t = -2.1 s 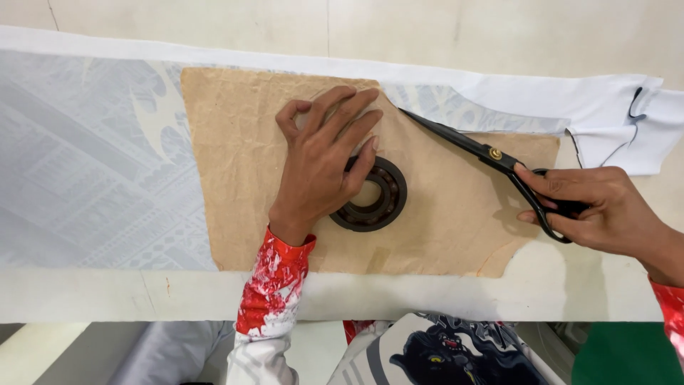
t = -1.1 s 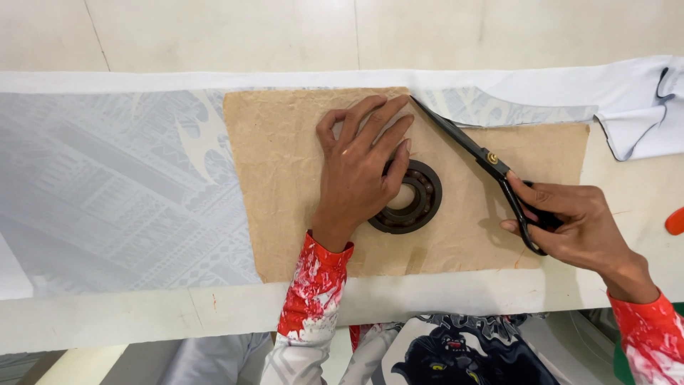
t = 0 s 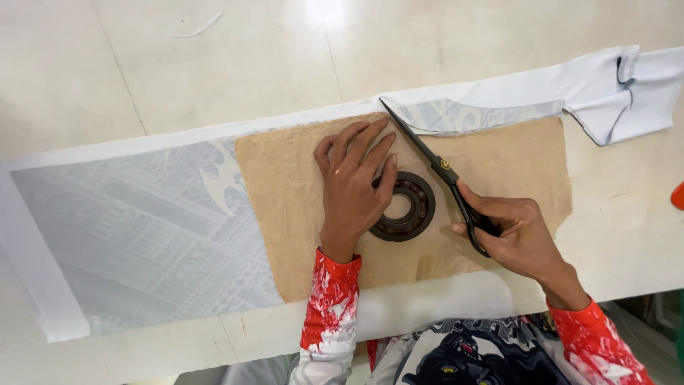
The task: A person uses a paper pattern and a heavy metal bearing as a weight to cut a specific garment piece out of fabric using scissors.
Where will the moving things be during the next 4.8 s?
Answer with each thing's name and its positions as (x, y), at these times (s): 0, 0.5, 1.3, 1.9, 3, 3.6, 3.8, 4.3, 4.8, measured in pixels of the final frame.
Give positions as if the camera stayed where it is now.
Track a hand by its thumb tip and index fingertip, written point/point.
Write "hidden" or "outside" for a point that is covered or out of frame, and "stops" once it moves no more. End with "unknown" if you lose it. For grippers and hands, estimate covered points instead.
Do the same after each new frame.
black tailor's scissors: (445, 167) (438, 154) (633, 188) (589, 183) (481, 103) (486, 94) (487, 95) (469, 92) (448, 94)
brown paper pattern: (398, 205) (398, 205) (398, 205) (414, 199) (395, 218) stops
crumpled white fabric offcut: (609, 96) (609, 96) (595, 83) (600, 104) stops
left hand: (392, 153)/(396, 138) (398, 154)/(402, 138) (328, 126)/(331, 117) (320, 140)/(330, 148) (321, 211)/(329, 206) (324, 212)/(332, 203) (322, 214)/(332, 204) (323, 212)/(329, 207) (318, 215)/(325, 210)
right hand: (462, 228)/(456, 194) (451, 210)/(454, 175) (650, 244)/(643, 201) (607, 249)/(609, 195) (565, 126)/(514, 97) (565, 120)/(517, 89) (563, 121)/(515, 86) (542, 120)/(496, 85) (519, 121)/(474, 86)

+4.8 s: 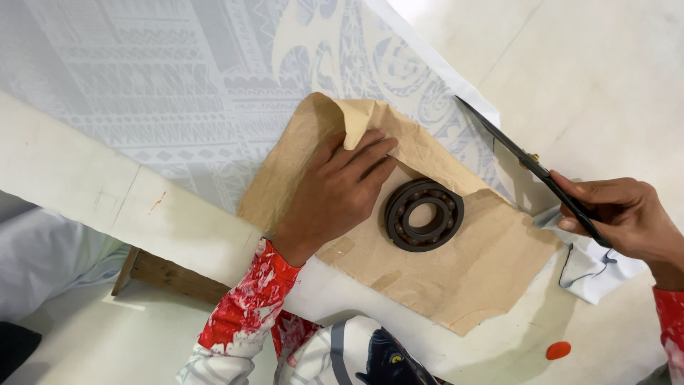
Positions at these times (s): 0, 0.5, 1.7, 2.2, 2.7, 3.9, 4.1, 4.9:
black tailor's scissors: (529, 160) (517, 151) (496, 125) (484, 103) (469, 93) (432, 47) (421, 34) (404, 16)
right hand: (560, 225)/(555, 173) (546, 217)/(540, 162) (522, 194)/(519, 141) (512, 177)/(506, 122) (498, 163)/(493, 108) (468, 122)/(461, 64) (457, 110)/(448, 55) (439, 94)/(430, 37)

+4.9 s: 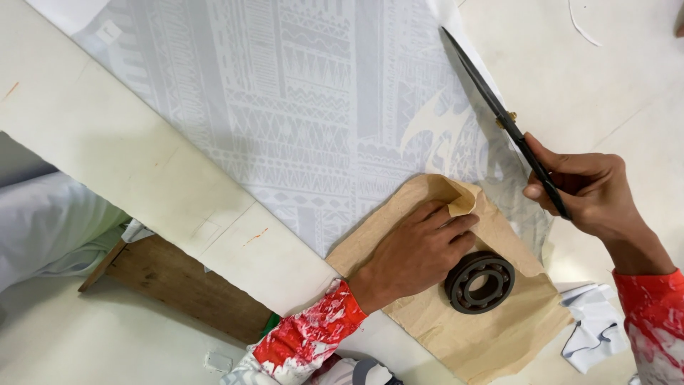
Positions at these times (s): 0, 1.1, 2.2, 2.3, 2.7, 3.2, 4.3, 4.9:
black tailor's scissors: (507, 121) (487, 80) (458, 25) (450, 15) (440, 4) outside outside (651, 272)
brown paper pattern: (451, 280) (453, 280) (456, 274) (455, 275) (455, 275) (456, 273) (458, 271) (469, 282)
left hand: (462, 239)/(465, 239) (463, 242)/(465, 245) (467, 243)/(470, 243) (467, 243)/(470, 241) (466, 242)/(468, 242) (463, 245)/(468, 240) (463, 243)/(463, 249) outside
right hand: (525, 191)/(524, 143) (509, 155)/(504, 102) (493, 100)/(483, 51) (486, 89)/(474, 44) (473, 76)/(463, 33) (456, 54)/(443, 6) (460, 4)/outside (627, 346)/(621, 317)

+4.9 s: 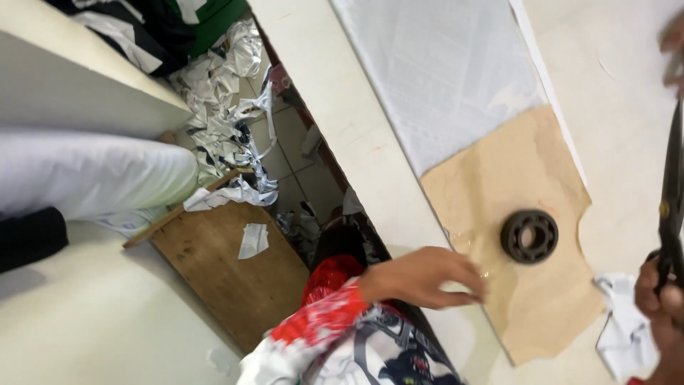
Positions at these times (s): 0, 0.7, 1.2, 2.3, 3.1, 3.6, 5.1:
black tailor's scissors: (670, 212) (488, 302) (405, 269) (286, 22) outside outside outside
left hand: (475, 295)/(483, 296) outside outside outside outside outside outside
right hand: (659, 276)/(651, 256) (445, 316)/(465, 305) (354, 273)/(396, 274) (231, 17)/(271, 46) (242, 2)/(281, 13) outside/(304, 10) outside

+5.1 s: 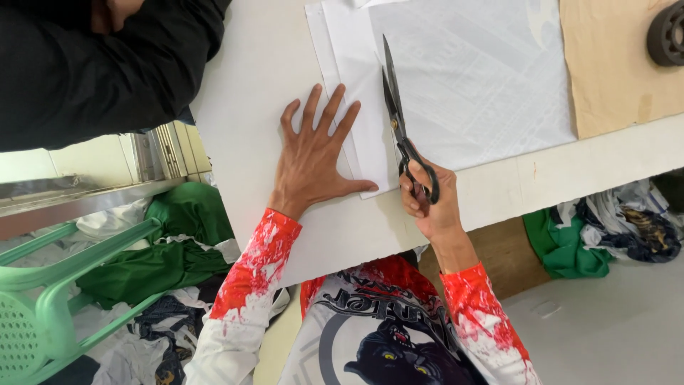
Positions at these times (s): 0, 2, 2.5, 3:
black tailor's scissors: (398, 125) (542, 229) outside outside
long white fabric strip: (355, 91) (250, 209) hidden hidden
left hand: (378, 187)/(357, 101) (219, 228)/(233, 240) unknown
right hand: (409, 165)/(400, 147) (588, 265)/(549, 229) outside outside

